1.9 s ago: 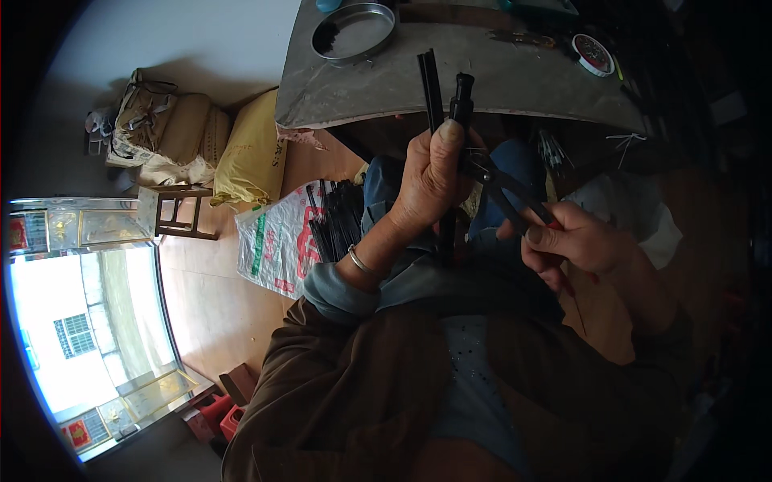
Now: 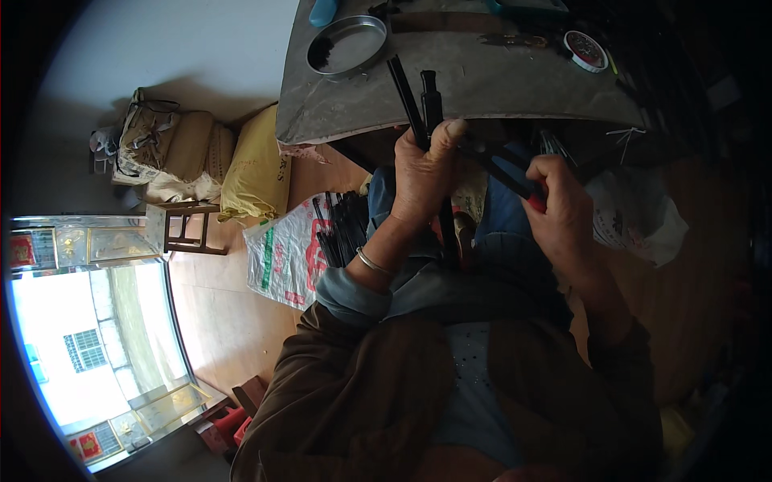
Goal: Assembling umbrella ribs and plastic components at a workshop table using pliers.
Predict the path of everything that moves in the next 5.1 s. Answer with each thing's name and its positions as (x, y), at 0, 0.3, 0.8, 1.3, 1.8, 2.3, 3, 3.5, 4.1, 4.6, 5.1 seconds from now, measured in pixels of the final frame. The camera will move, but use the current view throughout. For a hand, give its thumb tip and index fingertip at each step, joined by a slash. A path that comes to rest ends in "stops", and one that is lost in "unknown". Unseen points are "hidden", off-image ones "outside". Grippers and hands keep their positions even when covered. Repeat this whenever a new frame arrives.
black umbrella shaft and rib bundle: (437, 163) (438, 161) (445, 166) (441, 164) (445, 172) (435, 169) (432, 172) (430, 169) (433, 165) (441, 160) (424, 146)
red-handled end-cutting pliers: (513, 177) (517, 176) (513, 209) (514, 213) (533, 197) (526, 195) (528, 184) (509, 209) (508, 209) (507, 204) (578, 45)
left hand: (454, 116)/(466, 136) (461, 121)/(467, 134) (447, 123)/(469, 140) (441, 129)/(465, 146) (462, 134)/(475, 144) (439, 130)/(467, 146) (427, 130)/(460, 142) (421, 120)/(471, 145) (427, 113)/(468, 147) (435, 106)/(481, 146) (413, 88)/(441, 105)
right hand: (526, 194)/(534, 172) (530, 184)/(536, 163) (530, 253)/(510, 238) (527, 265)/(509, 246) (549, 241)/(537, 210) (541, 239)/(534, 218) (546, 215)/(532, 200) (527, 222)/(496, 219) (519, 224)/(490, 226) (505, 215)/(505, 257) (588, 59)/(592, 51)

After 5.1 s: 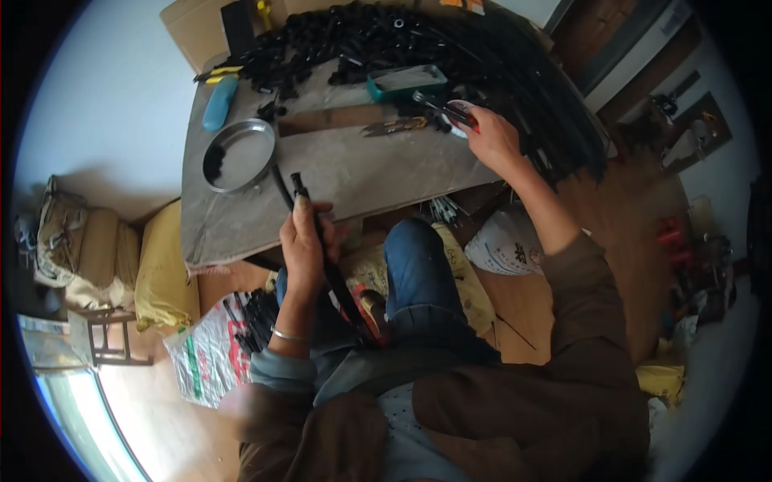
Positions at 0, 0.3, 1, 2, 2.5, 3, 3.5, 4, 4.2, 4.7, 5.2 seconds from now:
black umbrella shaft and rib bundle: (320, 253) (314, 260) (317, 260) (351, 268) (354, 290) (350, 290) (345, 268) (341, 274) (341, 272) (339, 275) (334, 276)
red-handled end-cutting pliers: (452, 113) (431, 102) (448, 94) (412, 193) (397, 198) (382, 212) (396, 211) (388, 218) stops
left hand: (301, 199)/(329, 208) (284, 206)/(315, 214) (287, 204)/(318, 212) (343, 245)/(362, 235) (339, 256)/(362, 226) (333, 263)/(356, 234) (324, 234)/(356, 214) (325, 240)/(357, 225) (323, 237)/(356, 222) (328, 240)/(355, 226) (311, 232)/(362, 236)
right hand: (463, 124)/(466, 115) (447, 115)/(451, 112) (455, 105)/(466, 104) (381, 215)/(370, 225) (365, 223)/(360, 235) (359, 220)/(352, 225) (367, 232)/(362, 251) (362, 242)/(356, 247) (363, 242)/(355, 248) (361, 243)/(353, 248) (369, 246)/(368, 245)

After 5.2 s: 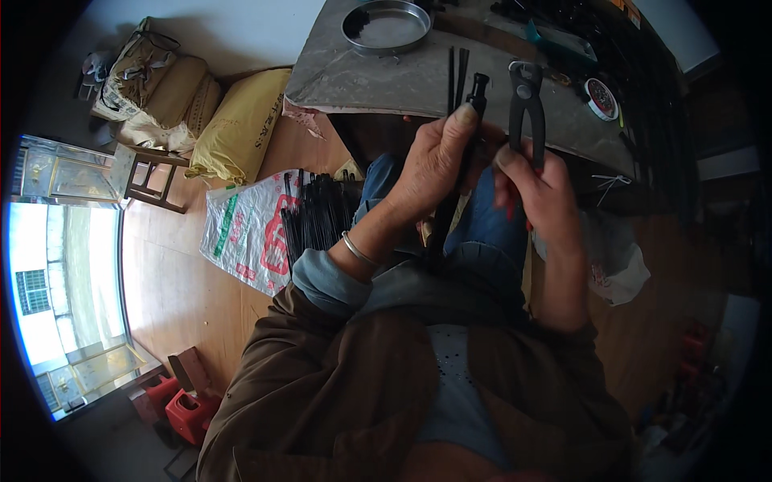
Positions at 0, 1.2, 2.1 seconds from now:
red-handled end-cutting pliers: (526, 133) (528, 220) (536, 209)
left hand: (464, 102)/(498, 139) (467, 108)/(491, 160) (481, 107)/(498, 148)
right hand: (503, 149)/(496, 152) (507, 232)/(517, 246) (523, 221)/(521, 223)

